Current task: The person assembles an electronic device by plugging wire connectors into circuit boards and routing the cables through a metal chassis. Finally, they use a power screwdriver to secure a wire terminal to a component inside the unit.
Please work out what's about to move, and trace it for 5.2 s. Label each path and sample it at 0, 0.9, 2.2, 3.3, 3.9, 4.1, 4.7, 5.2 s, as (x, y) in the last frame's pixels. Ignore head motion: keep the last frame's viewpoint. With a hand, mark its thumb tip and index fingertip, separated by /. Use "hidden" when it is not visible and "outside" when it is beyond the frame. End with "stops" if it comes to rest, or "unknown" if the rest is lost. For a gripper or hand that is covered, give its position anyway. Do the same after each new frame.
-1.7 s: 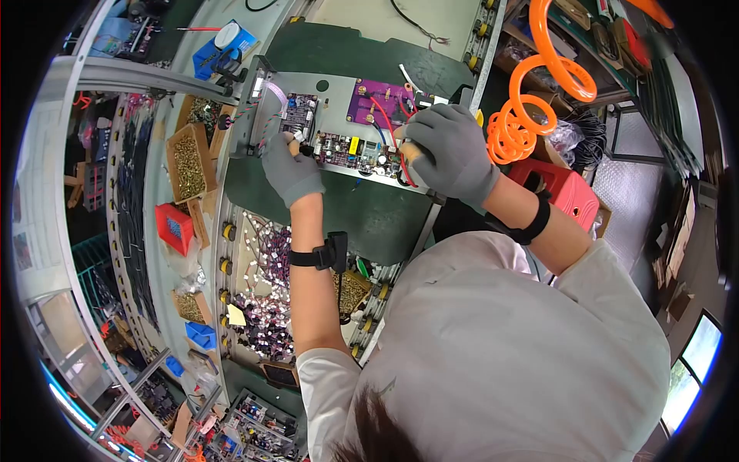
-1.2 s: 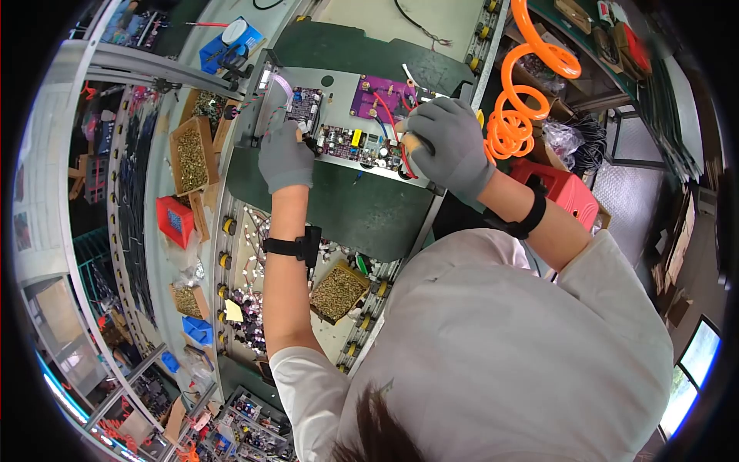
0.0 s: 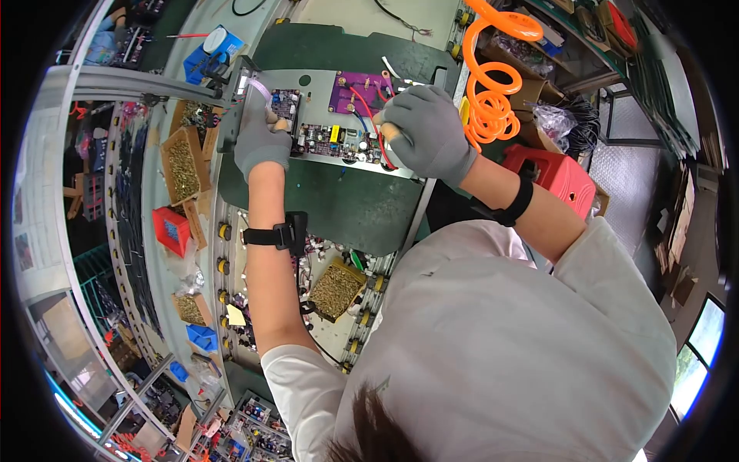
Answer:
metal chassis with circuit boards: (329, 119) (328, 117) (319, 127) (322, 124) (313, 180) (317, 187) (319, 186) (325, 180)
white cable with connector: (390, 68) (390, 68) (390, 68) (390, 68) (390, 68) (390, 68) (390, 68) (394, 120)
left hand: (280, 126)/(273, 120) (285, 120)/(280, 120) (287, 124)/(276, 126) (319, 159)/(325, 156) (290, 197)/(283, 191) (292, 190)/(286, 181) (290, 198)/(285, 188) (292, 201)/(285, 187)
right hand: (395, 130)/(388, 122) (394, 130)/(388, 120) (388, 140)/(381, 130) (400, 154)/(408, 146) (365, 255)/(383, 247) (369, 272)/(379, 265) (384, 194)/(373, 188) (391, 141)/(393, 153)

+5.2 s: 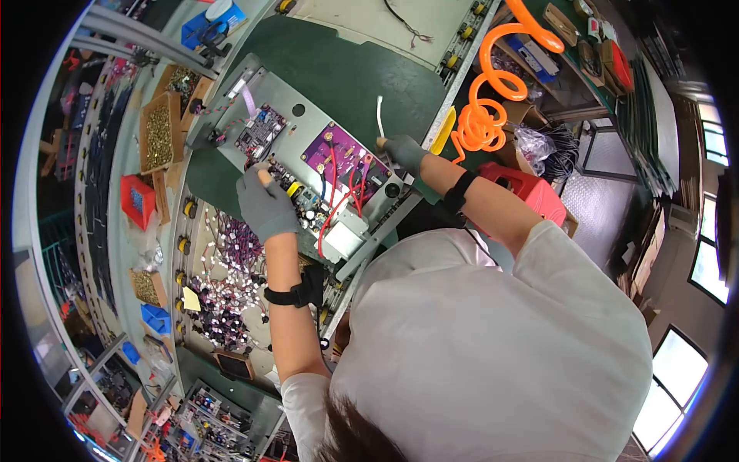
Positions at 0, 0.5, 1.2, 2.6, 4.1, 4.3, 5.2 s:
white cable with connector: (380, 118) (393, 142) (395, 179) (399, 174) (366, 198) (362, 194) (357, 193)
left hand: (267, 181)/(263, 166) (265, 178)/(264, 165) (378, 195)/(387, 187) (383, 187)/(389, 179) (340, 204)/(333, 198) (329, 204)/(316, 195) (340, 200)/(326, 195)
right hand: (374, 137)/(374, 150) (411, 145)/(394, 139) (406, 180)/(392, 178) (397, 186)/(386, 190) (408, 181)/(394, 180) (408, 183)/(391, 182) (402, 186)/(389, 172)

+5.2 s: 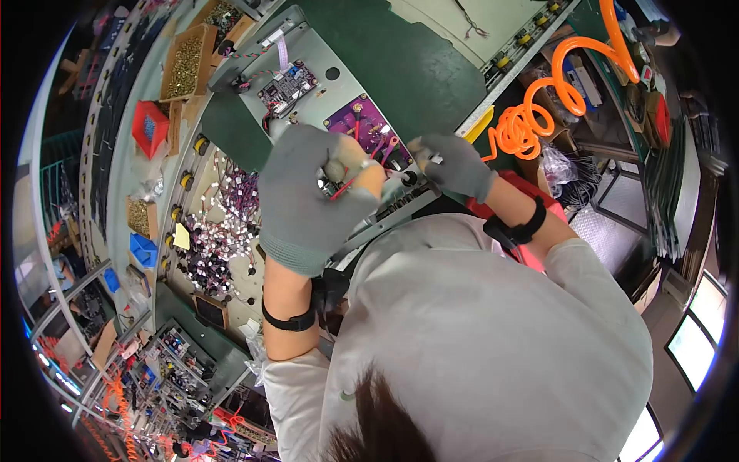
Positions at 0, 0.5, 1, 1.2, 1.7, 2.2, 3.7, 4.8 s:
metal chassis with circuit boards: (328, 131) (328, 131) (328, 131) (322, 131) (326, 129) (326, 128) (311, 138) (369, 65)
white cable with connector: (385, 167) (368, 164) (369, 164) (364, 156) (362, 154) (349, 155) (330, 196) hidden
left hand: (365, 170)/(351, 161) (350, 174)/(339, 161) (312, 198)/(294, 176) (339, 225)/(309, 198) (338, 229)/(314, 199) (337, 228)/(320, 195) (335, 403)/(336, 392) (245, 254)/(242, 255)
right hand: (425, 171)/(415, 154) (380, 153)/(374, 153) (331, 144)/(344, 133) (309, 126)/(315, 111) (309, 136)/(317, 123) (303, 142)/(311, 127) (317, 262)/(331, 252) (391, 150)/(400, 142)

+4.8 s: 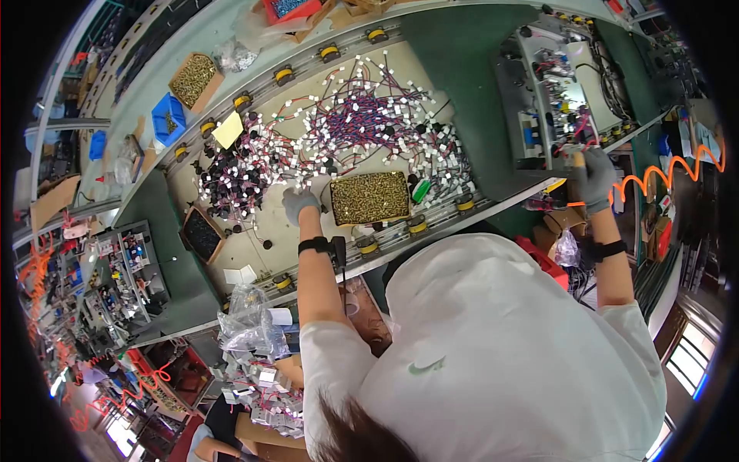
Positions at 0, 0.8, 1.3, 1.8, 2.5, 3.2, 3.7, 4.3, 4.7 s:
metal chassis with circuit boards: (557, 98) (582, 92) (578, 93) (578, 93) (577, 97) (589, 103) (590, 114) (584, 102) (565, 109)
bunch of red-blue wires with white connectors: hidden hidden hidden hidden (328, 135) (438, 168) (400, 148) (417, 166) (410, 169)
left hand: (306, 186)/(296, 187) (288, 174)/(289, 169) (297, 151)/(288, 152) (289, 178)/(280, 178) (337, 139)/(327, 128) (443, 171)/(438, 164) (404, 150)/(398, 148) (426, 168)/(419, 167) (409, 153)/(418, 157)
right hand: (579, 158)/(582, 157) (612, 140)/(616, 136) (605, 137)/(608, 143) (603, 136)/(606, 143) (605, 137)/(608, 146) (608, 134)/(611, 145) (606, 136)/(611, 146) (600, 136)/(604, 152) (562, 174)/(571, 183)

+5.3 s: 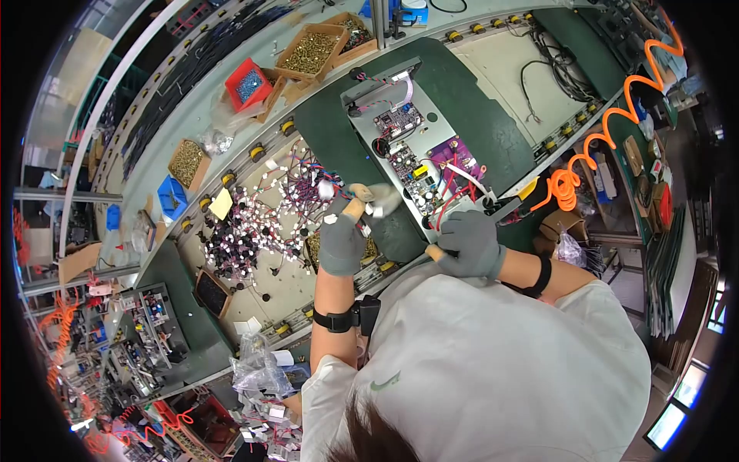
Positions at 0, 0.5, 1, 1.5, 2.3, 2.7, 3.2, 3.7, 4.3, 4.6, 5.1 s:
metal chassis with circuit boards: (421, 156) (416, 161) (416, 161) (416, 161) (416, 161) (408, 160) (414, 165) stops
bunch of red-blue wires with white connectors: (349, 194) (404, 186) (376, 190) (375, 200) (403, 217) (363, 189) (392, 197) stops
short red-black wire with white connectors: (379, 201) (417, 210) (429, 197) (439, 171) (423, 213) (448, 173) (456, 171) (452, 176) stops
left hand: (357, 201)/(363, 195) (433, 210)/(405, 171) (419, 226)/(376, 182) (387, 224)/(384, 207) (427, 224)/(418, 214) (383, 198)/(368, 184) (398, 196)/(395, 190) stops
right hand: (436, 249)/(456, 250) (420, 225)/(407, 197) (450, 168)/(429, 174) (445, 174)/(427, 159) (441, 208)/(432, 204) (454, 179)/(465, 173) (461, 192)/(473, 188) (455, 196)/(471, 193) (465, 192)/(476, 189) stops

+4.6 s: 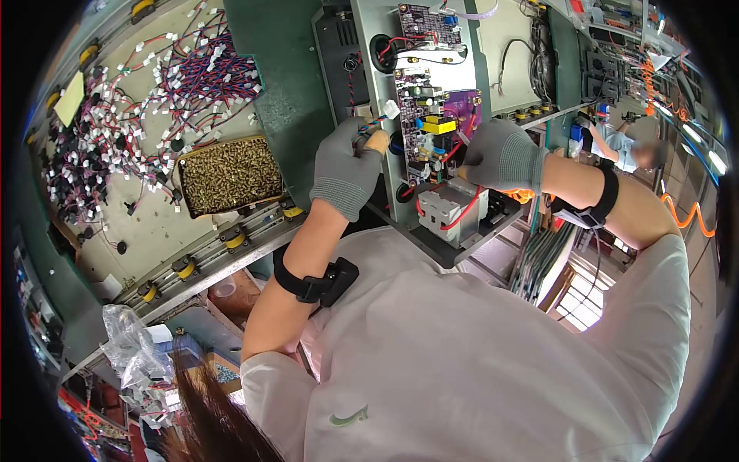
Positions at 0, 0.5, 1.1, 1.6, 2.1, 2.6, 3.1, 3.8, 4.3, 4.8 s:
short red-black wire with white connectors: (463, 142) (460, 144) (465, 143) (462, 143) (463, 146) (462, 149) (460, 156) (456, 165) (452, 165) (469, 158)
right hand: (472, 172)/(477, 173) (476, 170)/(483, 172) (472, 171)/(476, 170) (475, 172)/(481, 174) (471, 173)/(478, 172) (481, 174)/(479, 173) (472, 161)/(472, 152) (472, 162)/(466, 151) (471, 161)/(461, 150) (463, 171)/(451, 147)

